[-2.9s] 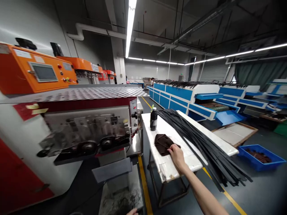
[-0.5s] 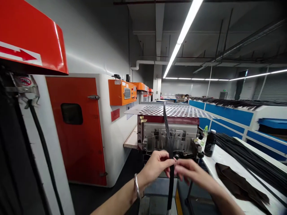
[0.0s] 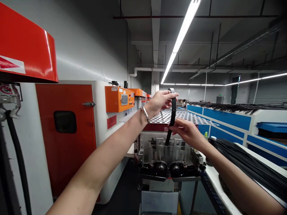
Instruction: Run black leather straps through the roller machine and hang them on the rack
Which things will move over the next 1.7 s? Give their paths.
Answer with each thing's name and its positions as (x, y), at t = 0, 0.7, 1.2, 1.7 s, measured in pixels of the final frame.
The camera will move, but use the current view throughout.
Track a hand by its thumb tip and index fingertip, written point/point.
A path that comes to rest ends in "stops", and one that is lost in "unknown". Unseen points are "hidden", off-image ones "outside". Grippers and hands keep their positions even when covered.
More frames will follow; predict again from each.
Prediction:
black leather strap: (174, 103) (167, 114) (170, 120) (172, 130)
left hand: (179, 95)/(178, 98) (172, 115)/(170, 118) (174, 121)/(169, 124) (174, 138)/(170, 143)
right hand: (170, 128)/(173, 132) (166, 133)/(168, 135) (171, 137)/(173, 139) (181, 189)/(186, 199)

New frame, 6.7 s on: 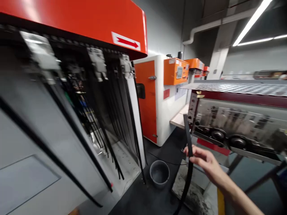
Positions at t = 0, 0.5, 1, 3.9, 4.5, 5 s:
black leather strap: (190, 170) (130, 140) (110, 134) hidden hidden hidden
black leather strap: hidden hidden hidden outside outside (238, 113)
right hand: (189, 159)/(190, 158) (132, 125)/(131, 124) (112, 131)/(117, 133) outside unknown

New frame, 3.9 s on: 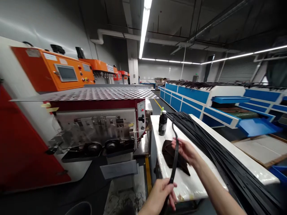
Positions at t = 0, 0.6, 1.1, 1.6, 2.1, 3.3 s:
black leather strap: (174, 164) (132, 154) (78, 140) (56, 136) (57, 71) (80, 107)

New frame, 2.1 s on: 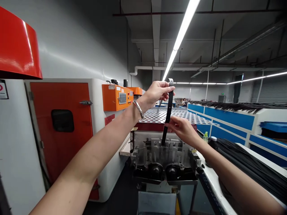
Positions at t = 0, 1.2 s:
black leather strap: (170, 100) (167, 124)
left hand: (176, 88)/(175, 91) (170, 123)/(165, 127)
right hand: (165, 125)/(171, 129) (171, 141)/(172, 138)

